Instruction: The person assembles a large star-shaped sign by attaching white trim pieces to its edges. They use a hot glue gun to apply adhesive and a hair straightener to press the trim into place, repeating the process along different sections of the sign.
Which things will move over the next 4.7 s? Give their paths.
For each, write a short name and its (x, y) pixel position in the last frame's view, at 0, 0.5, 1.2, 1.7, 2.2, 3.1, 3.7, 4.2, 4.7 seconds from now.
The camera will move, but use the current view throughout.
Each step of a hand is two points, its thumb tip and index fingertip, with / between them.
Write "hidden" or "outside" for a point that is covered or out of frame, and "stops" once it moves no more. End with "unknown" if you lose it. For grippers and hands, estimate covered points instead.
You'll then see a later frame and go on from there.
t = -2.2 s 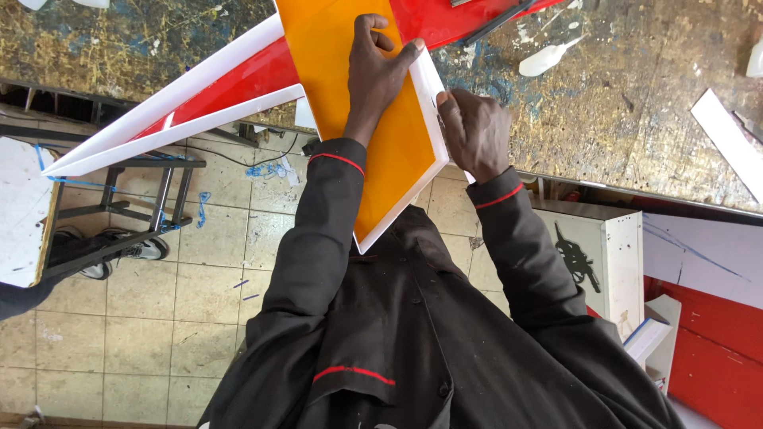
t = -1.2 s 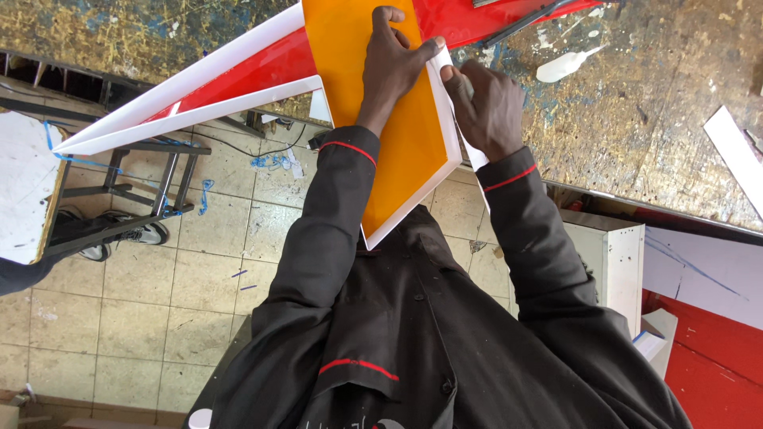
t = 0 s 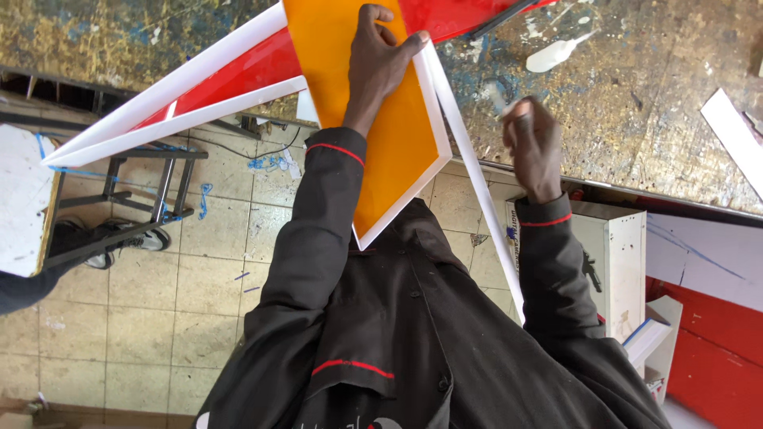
black hair straightener: (501, 17) (501, 17) (501, 17) (501, 17) (501, 17) outside outside (494, 12) (497, 17)
long white trim strip: (479, 185) (484, 180) (480, 137) (481, 140) (481, 135) (473, 157) (491, 202) (484, 190) (492, 174)
cream cylindrical glue bottle: (510, 110) (590, 56) (592, 44) (592, 44) (592, 44) (592, 44) (592, 44) (592, 44) hidden
left hand: (423, 35)/(392, 24) (426, 36)/(409, 41) (430, 28)/(417, 43) (424, 40)/(418, 40) (424, 33)/(420, 36) (421, 35)/(413, 42) (427, 37)/(417, 42) stops
right hand: (519, 109)/(505, 125) (589, 73)/(630, 39) (446, 76)/(442, 51) (445, 77)/(440, 51) (453, 75)/(444, 50) outside unknown

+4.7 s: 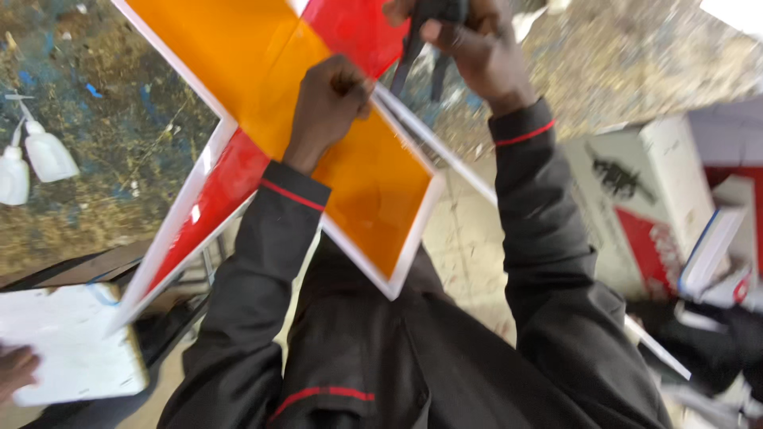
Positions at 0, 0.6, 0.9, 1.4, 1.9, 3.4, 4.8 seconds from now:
black hair straightener: (432, 26) (439, 13) (443, 7) (469, 48) (460, 83) (456, 91) (514, 18)
long white trim strip: (486, 191) (490, 193) (486, 174) (437, 95) (570, 153) (572, 154) (500, 184)
left hand: (369, 76)/(356, 88) (361, 81)/(370, 86) (371, 77)/(371, 82) (369, 77)/(370, 77) (370, 81)/(369, 78) stops
right hand: (419, 26)/(415, 1) (420, 76)/(407, 44) (422, 72)/(406, 35) (443, 84)/(440, 36) (437, 99)/(441, 44) (432, 100)/(441, 42) (447, 75)/(474, 12)

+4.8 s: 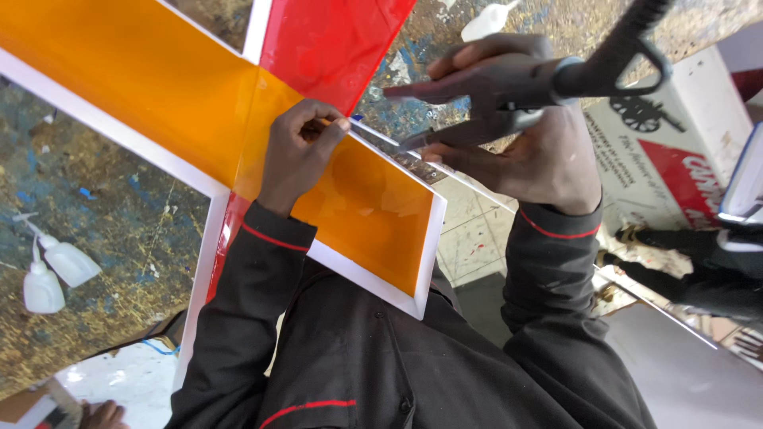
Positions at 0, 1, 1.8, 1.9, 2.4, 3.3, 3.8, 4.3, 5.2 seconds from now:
black hair straightener: (483, 98) (387, 142) (390, 120) (390, 115) (382, 108) (369, 120) (371, 123) (361, 113) (343, 121)
long white trim strip: (507, 205) (560, 291) (530, 222) (527, 219) (377, 128) (360, 127) (387, 139) (544, 269) (556, 274)
left hand: (345, 124)/(343, 127) (347, 124)/(325, 132) (342, 128)/(332, 122) (342, 127)/(328, 123) (342, 125)/(320, 112) (342, 125)/(329, 98) (341, 125)/(327, 102) (348, 129)/(331, 105) (351, 125)/(337, 105)
right hand: (424, 149)/(438, 85) (342, 191)/(339, 136) (363, 166)/(374, 85) (363, 160)/(376, 79) (351, 154)/(366, 70) (340, 165)/(352, 75) (341, 169)/(357, 63) (332, 169)/(329, 94) (318, 173)/(336, 131)

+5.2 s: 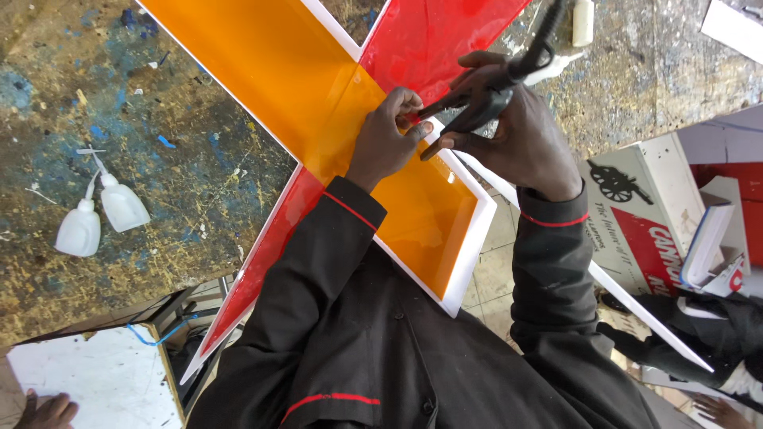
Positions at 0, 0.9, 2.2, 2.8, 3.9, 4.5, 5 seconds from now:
long white trim strip: (596, 272) (585, 259) (571, 243) stops
right hand: (438, 142)/(462, 110) (468, 114)/(465, 97) (476, 122)/(463, 92) (481, 120)/(465, 96) (480, 121)/(462, 91) (480, 115)/(473, 108) (480, 116)/(472, 104)

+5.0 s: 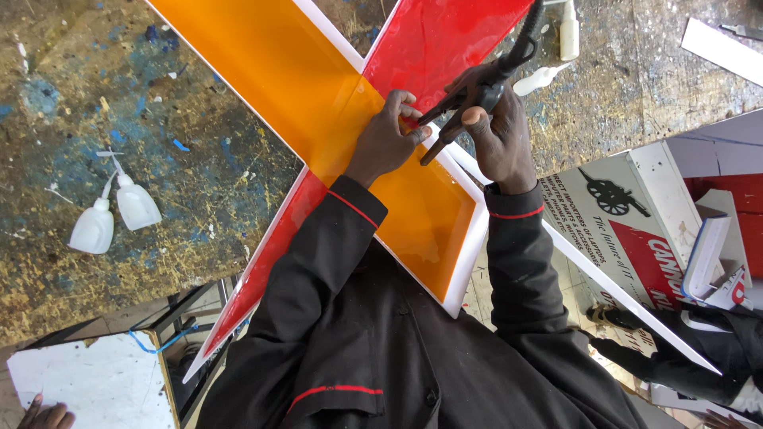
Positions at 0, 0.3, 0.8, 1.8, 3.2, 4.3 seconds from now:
left hand: (427, 130)/(414, 104) (428, 131)/(415, 106) (428, 130)/(415, 106) (427, 130)/(424, 119) (427, 131)/(416, 107) (427, 130)/(416, 106)

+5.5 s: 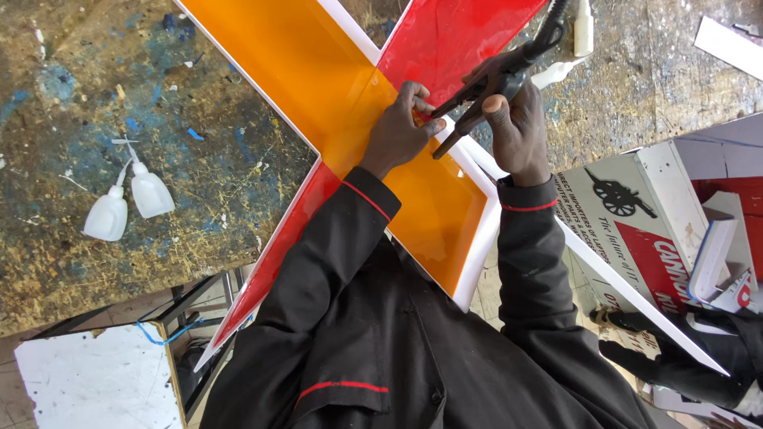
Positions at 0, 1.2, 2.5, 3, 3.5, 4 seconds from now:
long white trim strip: (577, 243) (574, 241) (578, 243) (577, 241) (567, 227) (559, 215)
left hand: (441, 123)/(427, 99) (441, 123)/(439, 110) (441, 124)/(441, 103) (441, 123)/(437, 107) stops
right hand: (491, 101)/(473, 90) (492, 99)/(484, 97) (502, 103)/(484, 98) (504, 101)/(481, 113) (498, 96)/(479, 94) (502, 93)/(468, 85)

